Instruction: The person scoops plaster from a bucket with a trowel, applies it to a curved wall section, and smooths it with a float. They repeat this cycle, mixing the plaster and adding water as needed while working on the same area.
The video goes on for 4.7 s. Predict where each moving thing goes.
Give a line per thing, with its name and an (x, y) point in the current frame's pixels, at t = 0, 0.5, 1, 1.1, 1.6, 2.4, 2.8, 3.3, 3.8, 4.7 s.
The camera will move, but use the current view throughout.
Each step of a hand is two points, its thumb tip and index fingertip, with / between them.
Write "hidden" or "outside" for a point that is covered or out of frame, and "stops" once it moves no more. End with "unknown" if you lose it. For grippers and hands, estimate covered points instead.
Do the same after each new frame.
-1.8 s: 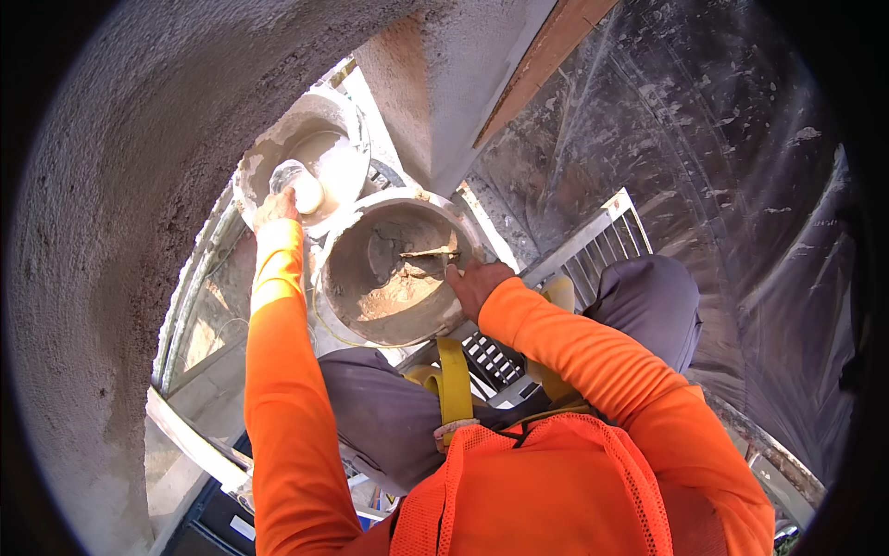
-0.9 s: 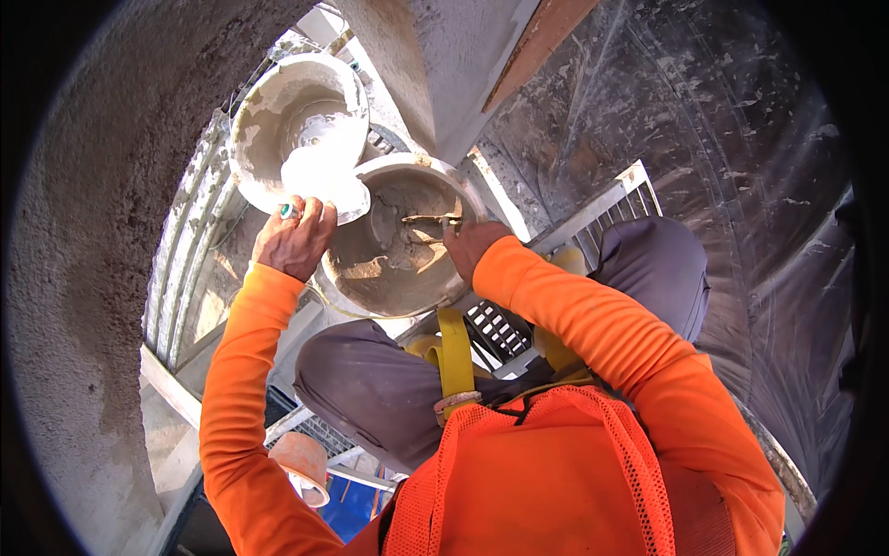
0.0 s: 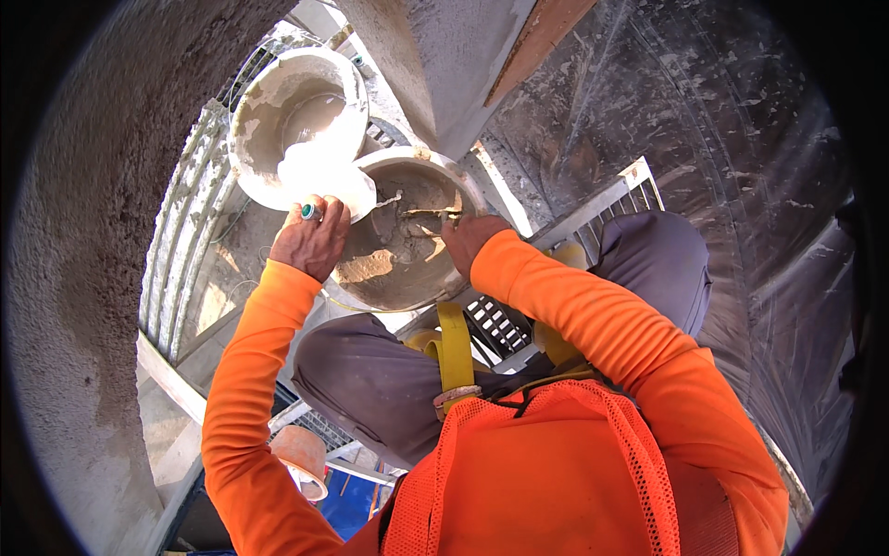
translucent plastic scoop: (331, 183) (334, 186) (321, 176) (298, 162) (310, 145) stops
bucket of grey plaster: (404, 231) (404, 231) (404, 231) (404, 231) (404, 231) (429, 220) (425, 219) (431, 215) (438, 221) (437, 213)
wooden-handled trowel: (439, 213) (439, 213) (439, 213) (440, 215) (405, 219) (420, 227) (447, 207) (449, 239) (471, 197) (445, 195)
left hand: (333, 233)/(336, 207) (338, 234)/(340, 207) (314, 213)/(323, 193) (293, 190)/(302, 177) (296, 206)/(281, 198) (352, 233)/(360, 238) (351, 225)/(352, 218) (359, 216)/(359, 202) (377, 212)/(375, 199) (367, 206)/(366, 190)
right hand: (460, 247)/(454, 227) (460, 245)/(457, 230) (460, 246)/(458, 230) (460, 249)/(458, 233) (435, 233)/(429, 215) (444, 257)/(436, 234) (478, 234)/(474, 218) (480, 272)/(473, 250) (502, 229)/(496, 201) (466, 232)/(459, 204)

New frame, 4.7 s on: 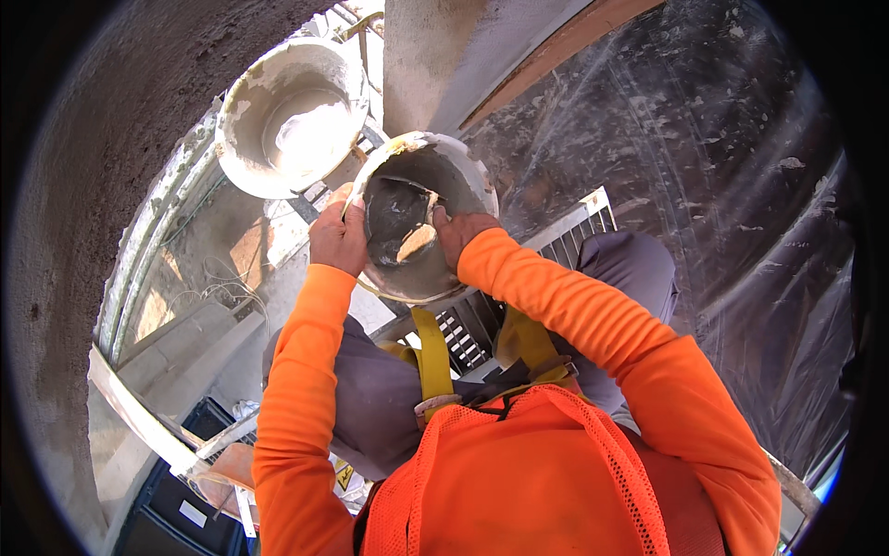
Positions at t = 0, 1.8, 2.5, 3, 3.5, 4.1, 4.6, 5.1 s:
wooden-handled trowel: (426, 203) (409, 240) (430, 197) (411, 248) (420, 236) (407, 227) (432, 230) (407, 248)
left hand: (355, 202)/(353, 187) (340, 210)/(339, 193) (345, 204)/(343, 188) (347, 203)/(344, 186) (346, 203)/(342, 187) (342, 206)/(339, 191) (348, 205)/(344, 206) (348, 207)/(342, 206)
right hand: (445, 240)/(438, 214) (435, 276)/(425, 253) (465, 243)/(453, 217) (456, 281)/(445, 257) (450, 277)/(443, 260) (436, 272)/(430, 256) (467, 265)/(462, 248) (437, 287)/(433, 271)

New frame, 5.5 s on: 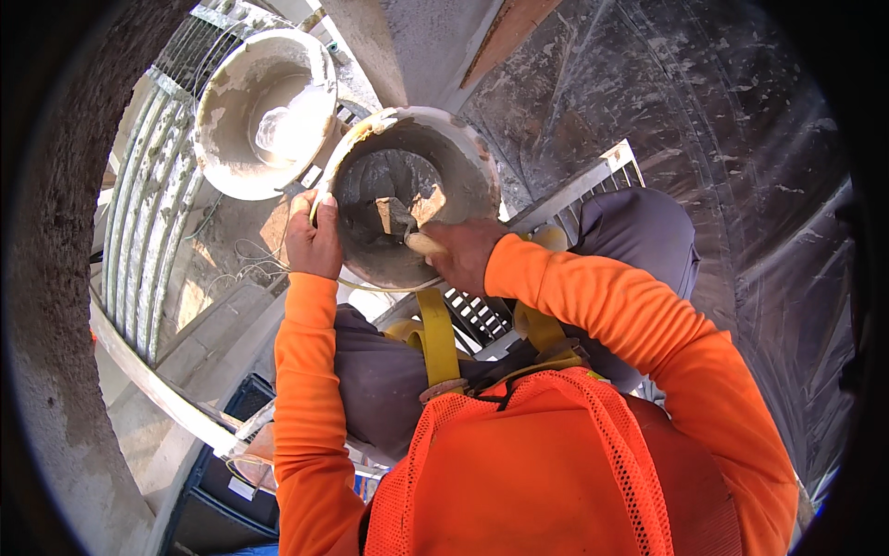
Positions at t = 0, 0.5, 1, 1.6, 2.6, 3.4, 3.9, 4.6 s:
bucket of grey plaster: (410, 197) (408, 197) (407, 198) (403, 195) (430, 204) (431, 359) hidden hidden
wooden-handled trowel: (397, 221) (405, 225) (403, 230) (405, 235) (527, 223) (786, 486) hidden hidden
left hand: (327, 198)/(325, 193) (325, 197)/(323, 194) (327, 199)/(321, 190) (317, 200)/(317, 198) (364, 215)/(355, 224) (241, 527)/(200, 454) unknown
right hand: (437, 260)/(433, 238) (447, 271)/(445, 245) (437, 263)/(435, 246) (461, 262)/(446, 242) (562, 297)/(545, 279) outside/(729, 521) unknown

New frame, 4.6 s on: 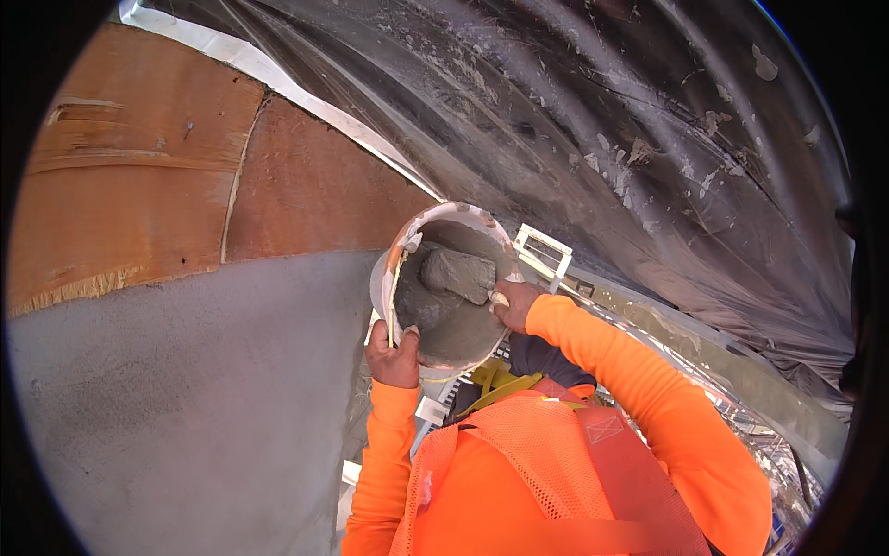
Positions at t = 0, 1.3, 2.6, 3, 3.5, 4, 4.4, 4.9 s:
bucket of grey plaster: (449, 285) (441, 250) (427, 298) (438, 270) (438, 253) (436, 260) (430, 283) (439, 300)
wooden-handled trowel: (468, 279) (481, 250) hidden (461, 138) (470, 246) (474, 227) (453, 163) hidden
left hand: (414, 328)/(408, 333) (406, 288)/(400, 284) (398, 353)/(388, 344) (403, 322)/(398, 316) (412, 296)/(404, 305) (394, 302)/(388, 304) (395, 323)/(390, 321) (403, 347)/(398, 340)
right hand: (494, 308)/(496, 291) (522, 281)/(514, 282) unknown

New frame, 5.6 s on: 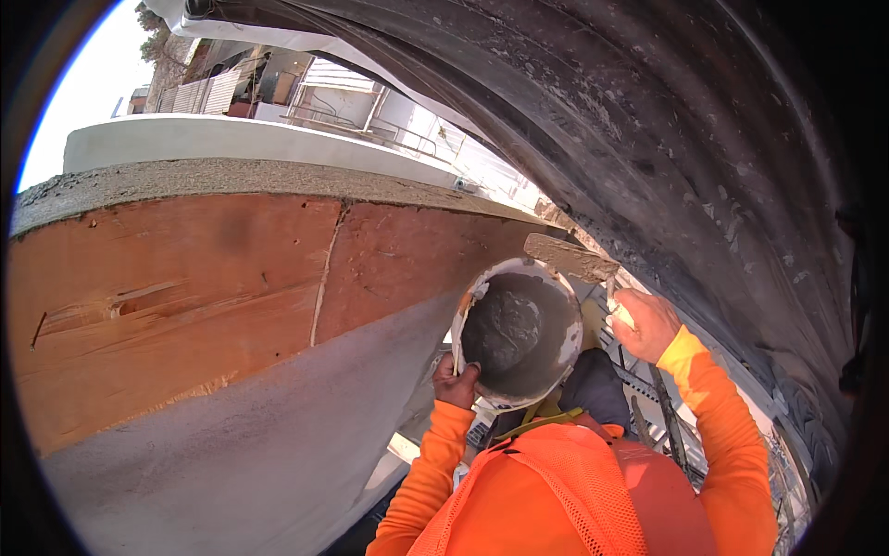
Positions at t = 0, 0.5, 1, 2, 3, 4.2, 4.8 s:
bucket of grey plaster: (518, 332) (530, 325) (521, 334) (509, 346) (533, 317) (526, 332) (539, 321)
wooden-handled trowel: (589, 265) (561, 316) (560, 292) (552, 212) (571, 311) (591, 274) (555, 320)
left hand: (477, 365)/(474, 363) (492, 360)/(482, 366) (480, 359)/(475, 359) (471, 375)/(467, 371) (488, 348)/(481, 352) (485, 363)/(480, 365) (493, 357)/(484, 365)
right hand: (612, 322)/(616, 302) (565, 347)/(572, 341) (588, 351)/(578, 350) (586, 282)/(587, 259) (587, 358)/(591, 356) (613, 330)/(615, 311) (571, 358)/(577, 355)

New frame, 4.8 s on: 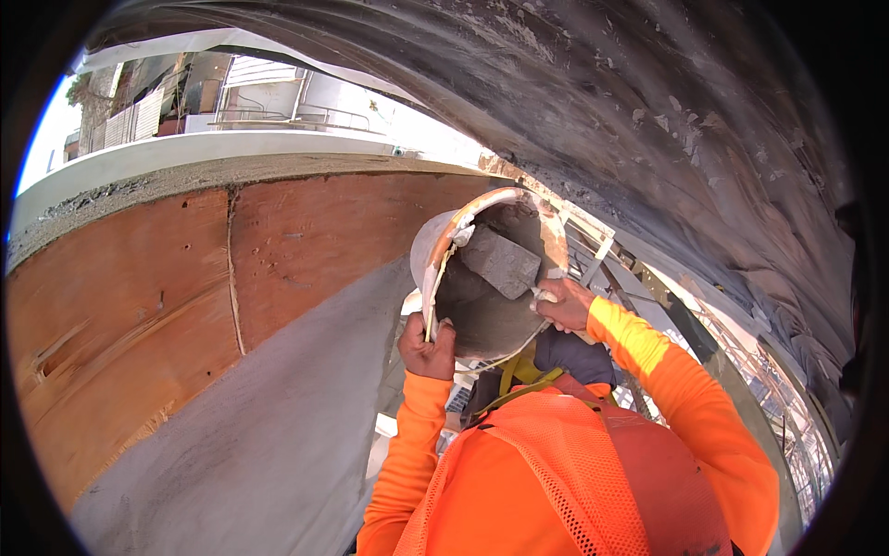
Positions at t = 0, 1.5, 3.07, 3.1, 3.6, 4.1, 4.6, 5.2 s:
bucket of grey plaster: (490, 274) (484, 275) (481, 287) (482, 286) (491, 280) (472, 312) (469, 304) (482, 284)
wooden-handled trowel: (510, 270) (524, 280) (542, 283) (536, 290) (506, 271) (457, 26) (522, 157) (513, 270)
left hand: (447, 323)/(439, 333) (455, 319)/(445, 330) (448, 328)/(443, 333) (450, 328)/(444, 334) (448, 327)/(441, 336) (438, 350)/(432, 352) (432, 347)/(428, 349) (456, 331)/(446, 343)
right hand: (535, 307)/(541, 303) (539, 314)/(544, 315) (567, 320)/(576, 317) (557, 325)/(567, 324) (538, 317)/(539, 316) (483, 148)/(474, 110) (561, 212)/(552, 190) (521, 303)/(527, 287)

